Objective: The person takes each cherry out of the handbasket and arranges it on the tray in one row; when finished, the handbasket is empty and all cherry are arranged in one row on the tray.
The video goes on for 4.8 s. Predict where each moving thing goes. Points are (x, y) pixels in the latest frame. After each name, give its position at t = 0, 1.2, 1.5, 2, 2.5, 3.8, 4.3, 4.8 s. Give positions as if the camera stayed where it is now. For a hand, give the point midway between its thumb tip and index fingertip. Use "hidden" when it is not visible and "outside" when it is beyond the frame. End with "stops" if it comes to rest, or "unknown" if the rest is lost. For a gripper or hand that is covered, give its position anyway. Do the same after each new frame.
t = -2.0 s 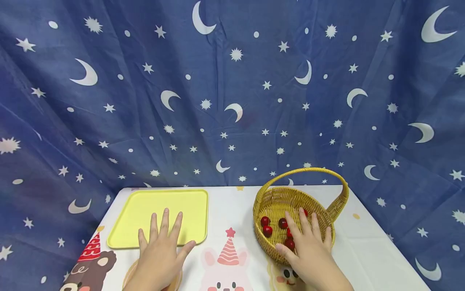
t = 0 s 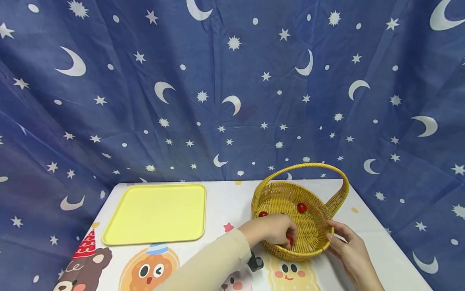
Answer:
red cherry: (291, 240) (192, 199) (196, 199) stops
red cherry: (289, 228) (289, 228) (289, 228) (289, 228) (289, 228) (287, 233) (285, 218) (212, 199)
left hand: (290, 245) (196, 198) (199, 198) (200, 197) (216, 195) (287, 236) (288, 221) (216, 200)

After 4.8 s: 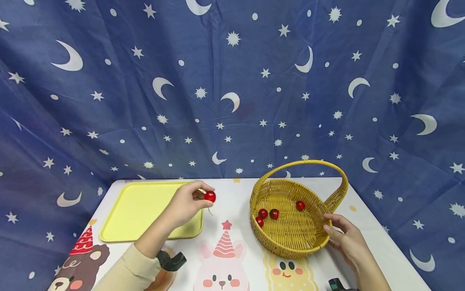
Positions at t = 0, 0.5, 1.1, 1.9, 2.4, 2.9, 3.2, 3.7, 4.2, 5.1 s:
red cherry: (210, 196) (185, 194) stops
dark red cherry: (274, 214) (274, 214) (274, 214) (274, 214) (274, 214) (280, 222) (283, 227) (289, 216) (233, 195) (175, 195)
left hand: (214, 198) (186, 193) (188, 195) (246, 205) (287, 215) (281, 218) (282, 227) (290, 218) (235, 197) (178, 193)

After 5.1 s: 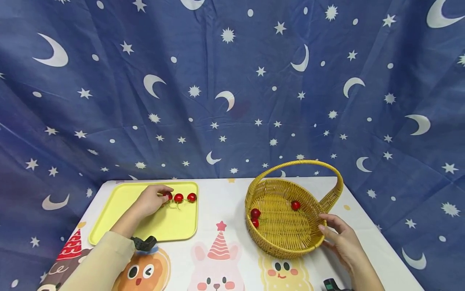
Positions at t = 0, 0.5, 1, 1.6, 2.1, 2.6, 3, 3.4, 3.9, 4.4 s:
dark red cherry: (255, 213) (255, 213) (255, 213) (255, 213) hidden hidden hidden (281, 221) (210, 226) (149, 200)
left hand: (171, 194) (167, 197) (167, 197) (213, 200) (281, 223) (278, 219) (273, 230) (282, 224) (215, 228) (153, 201)

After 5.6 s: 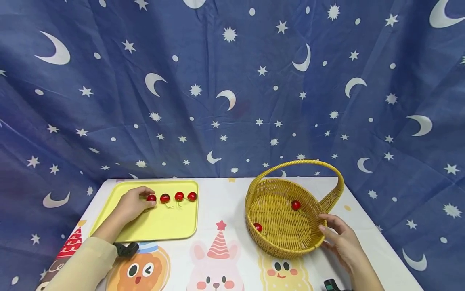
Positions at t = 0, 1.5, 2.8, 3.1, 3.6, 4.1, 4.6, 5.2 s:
red cherry: (258, 227) hidden (251, 208) (203, 197) (131, 199) (137, 200) stops
left hand: (154, 199) (278, 228) (257, 209) (206, 199) (134, 200) (137, 201) (138, 200) (150, 190)

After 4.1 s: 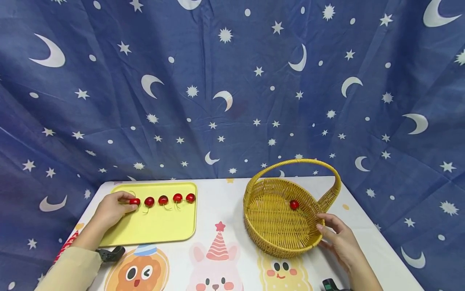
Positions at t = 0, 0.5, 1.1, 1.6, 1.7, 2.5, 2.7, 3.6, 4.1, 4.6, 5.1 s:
red cherry: (294, 205) (294, 205) (294, 205) (294, 205) (294, 205) (294, 205) (294, 205) (293, 211) (293, 214) (269, 216) (178, 220)
left hand: (135, 203) (136, 202) (148, 192) (238, 216) (257, 219) (298, 217) (303, 218) (296, 216) (295, 215) (272, 219) (182, 218)

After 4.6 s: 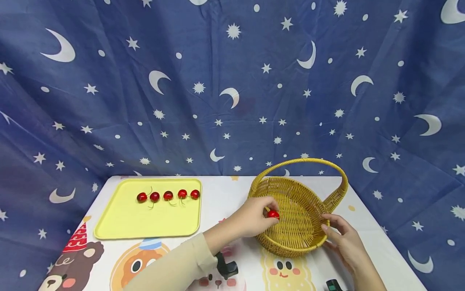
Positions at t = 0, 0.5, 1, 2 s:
red cherry: (273, 215) (183, 216) (127, 196) (128, 198)
left hand: (276, 218) (187, 215) (127, 194) (126, 196)

